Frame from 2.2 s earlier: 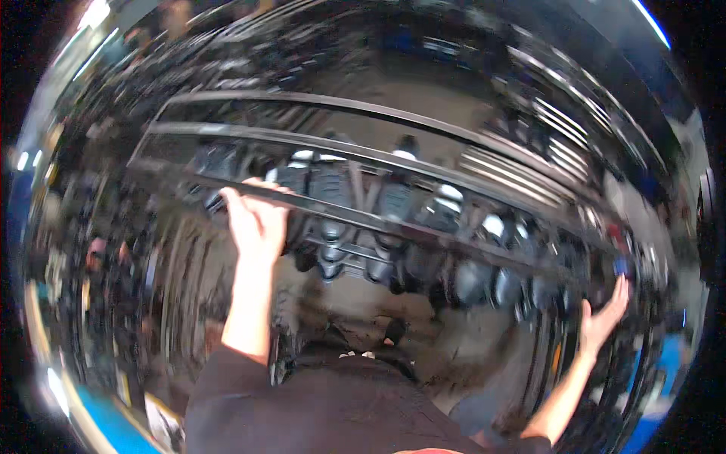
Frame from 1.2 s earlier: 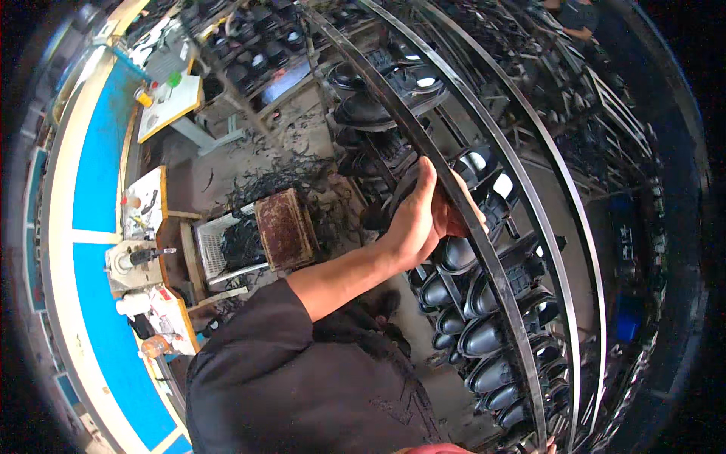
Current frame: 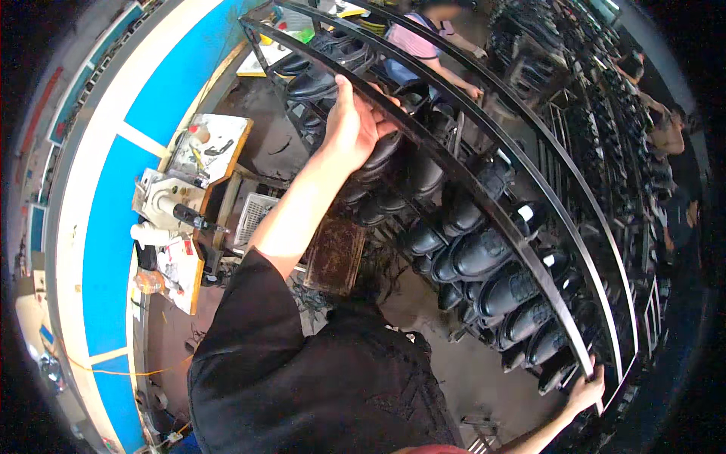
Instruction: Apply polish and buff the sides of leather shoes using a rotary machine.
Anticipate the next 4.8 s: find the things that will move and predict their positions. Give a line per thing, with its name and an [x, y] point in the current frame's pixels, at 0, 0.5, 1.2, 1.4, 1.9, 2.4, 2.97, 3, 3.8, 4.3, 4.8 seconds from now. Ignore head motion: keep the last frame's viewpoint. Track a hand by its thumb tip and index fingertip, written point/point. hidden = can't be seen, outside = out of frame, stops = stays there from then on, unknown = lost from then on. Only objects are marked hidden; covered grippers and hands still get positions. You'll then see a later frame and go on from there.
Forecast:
black metal shoe rack: [476, 193] [464, 128] [444, 95] [433, 93] [237, 153] stops
black leather shoe: [309, 57] [309, 57] [309, 57] [309, 57] [309, 57] [235, 33] [233, 205] [234, 210] [231, 201] [209, 229] [205, 230]
left hand: [338, 78]/[379, 88] [292, 37]/[327, 38] [326, 141]/[334, 139] [349, 299]/[343, 300] [308, 328]/[318, 331] [284, 238]/[284, 237] [255, 240]/[243, 231] [250, 241]/[240, 230] [240, 227]/[219, 233] [228, 257]/[205, 269] [224, 265]/[205, 284]
right hand: [590, 367]/[600, 368] [610, 215]/[616, 217] [586, 135]/[593, 123] [574, 120]/[588, 111] [351, 238]/[358, 234] [219, 64]/[214, 50] [259, 163]/[252, 148] [263, 169]/[255, 155] [260, 158]/[254, 148] [233, 199]/[227, 192] [234, 215]/[223, 207]

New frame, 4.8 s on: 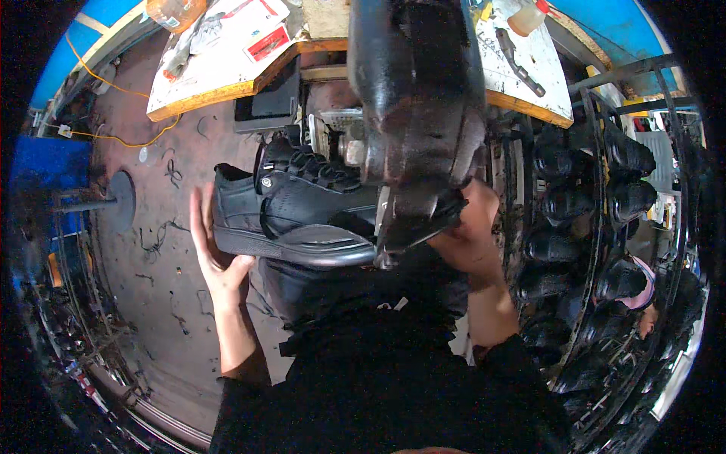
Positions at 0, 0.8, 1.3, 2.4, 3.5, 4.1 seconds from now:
black leather shoe: [329, 216] [384, 239] [391, 236] [448, 224] [377, 235] [383, 240]
left hand: [254, 255]/[190, 192] [367, 260]/[363, 213] [377, 272]/[348, 217] [326, 238]/[325, 197] [363, 263]/[362, 184] [372, 278]/[337, 209]
right hand: [410, 242]/[417, 174] [390, 265]/[405, 188] [421, 242]/[422, 183] [554, 225]/[586, 162] [388, 283]/[417, 172] [418, 257]/[421, 214]

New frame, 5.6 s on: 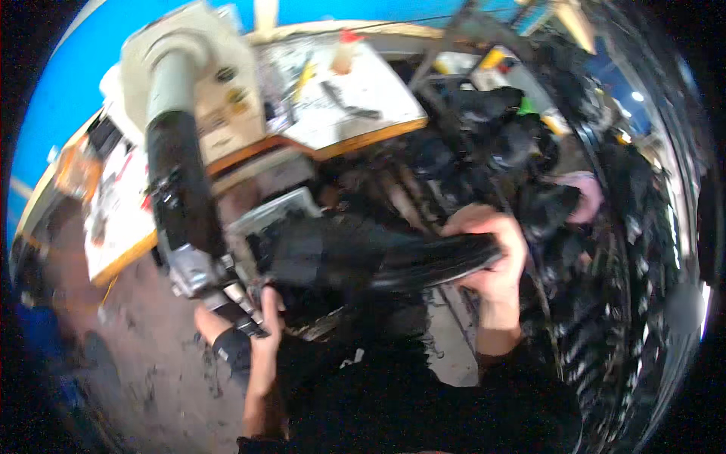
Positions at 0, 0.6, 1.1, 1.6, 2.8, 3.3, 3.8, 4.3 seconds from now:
black leather shoe: [374, 255] [527, 33] [527, 33] hidden hidden hidden hidden hidden
black leather shoe: hidden [567, 58] [545, 60] [371, 275] [247, 312] [241, 311] [284, 313] [292, 314]
left hand: [272, 291]/[270, 289] [299, 304]/[291, 288] [316, 310]/[311, 295] [316, 327]/[274, 265] [218, 383]/[161, 321] [260, 370]/[176, 332] [284, 335]/[257, 301] [293, 344]/[260, 309]
right hand: [447, 290]/[466, 230] [551, 82]/[580, 64] [535, 75]/[558, 54] [457, 267]/[453, 229] [327, 287]/[323, 233] [300, 319]/[285, 264] [303, 335]/[283, 277] [302, 318]/[278, 277]

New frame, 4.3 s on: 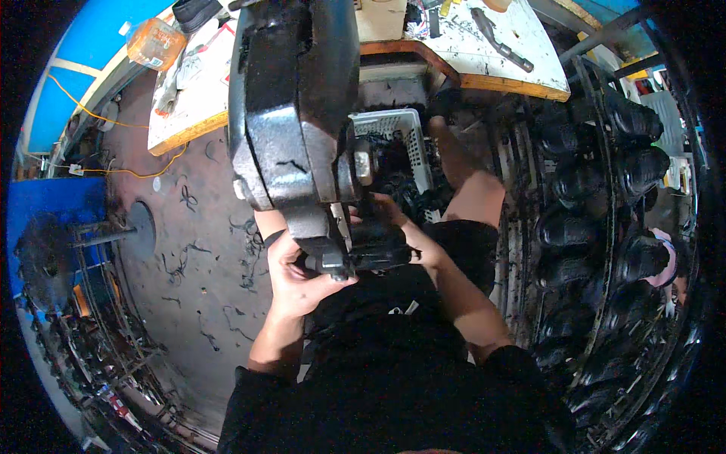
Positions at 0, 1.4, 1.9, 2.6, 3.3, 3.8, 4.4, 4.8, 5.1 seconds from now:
black leather shoe: [369, 241] [365, 231] [340, 239] [376, 252] [406, 245] [425, 237] [350, 231] [321, 228] [374, 225]
left hand: [361, 279]/[340, 226] [283, 256]/[283, 218] [341, 282]/[320, 203] [368, 291]/[338, 225] [392, 294]/[359, 232] [379, 287]/[333, 219] [290, 284]/[281, 241] [251, 277]/[255, 240] [279, 250]/[282, 220]
right hand: [375, 246]/[365, 192] [461, 265]/[481, 175] [379, 277]/[378, 189] [398, 272]/[402, 215] [453, 258]/[457, 212] [509, 250]/[506, 201] [440, 268]/[453, 167] [378, 258]/[393, 163] [442, 267]/[457, 191]

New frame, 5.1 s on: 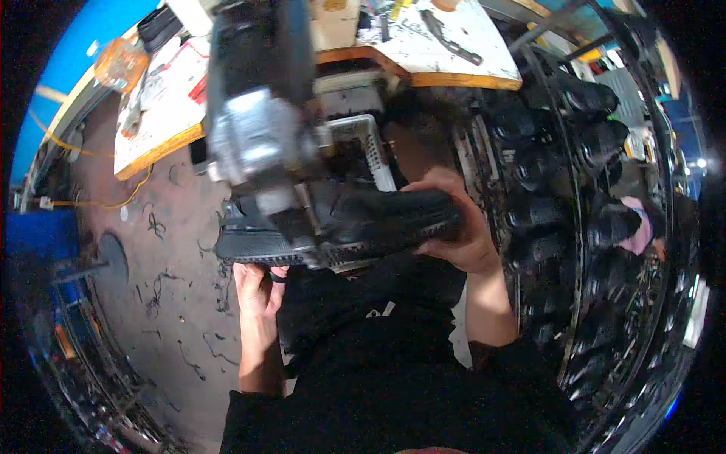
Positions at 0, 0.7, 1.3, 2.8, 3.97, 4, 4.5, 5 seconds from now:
black leather shoe: [340, 225] hidden [672, 97] stops
black leather shoe: hidden hidden [679, 228] [306, 226] [335, 241] [334, 241] [360, 227] [410, 214]
left hand: [251, 261]/[251, 233] [315, 218]/[316, 206] [332, 219]/[331, 205] [243, 284]/[200, 221] [314, 267]/[297, 224] [316, 266]/[297, 225] [317, 272]/[286, 225] [306, 266]/[278, 221]

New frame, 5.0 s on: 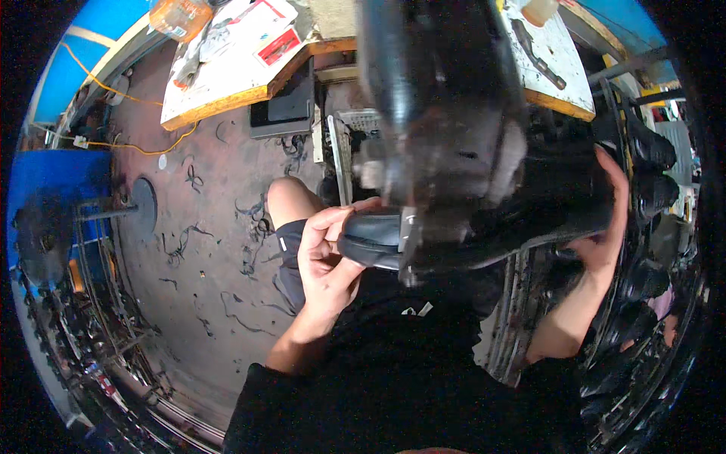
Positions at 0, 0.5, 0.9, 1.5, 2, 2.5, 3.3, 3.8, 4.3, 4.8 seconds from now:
black leather shoe: [476, 227] [424, 225] [352, 228] [397, 245] [418, 245] [458, 222] hidden hidden hidden hidden
left hand: [368, 263]/[347, 209] [311, 249]/[291, 202] [235, 265]/[197, 228] [379, 272]/[377, 199] [395, 278]/[367, 209] [412, 270]/[397, 228] [403, 234]/[404, 215] [424, 246]/[433, 224] [420, 295]/[384, 192] [358, 290]/[317, 185]
right hand: [550, 241]/[598, 153] [521, 260]/[573, 174] [449, 274]/[482, 184] [412, 293]/[444, 196] [450, 263]/[451, 213] [532, 249]/[560, 190] unknown

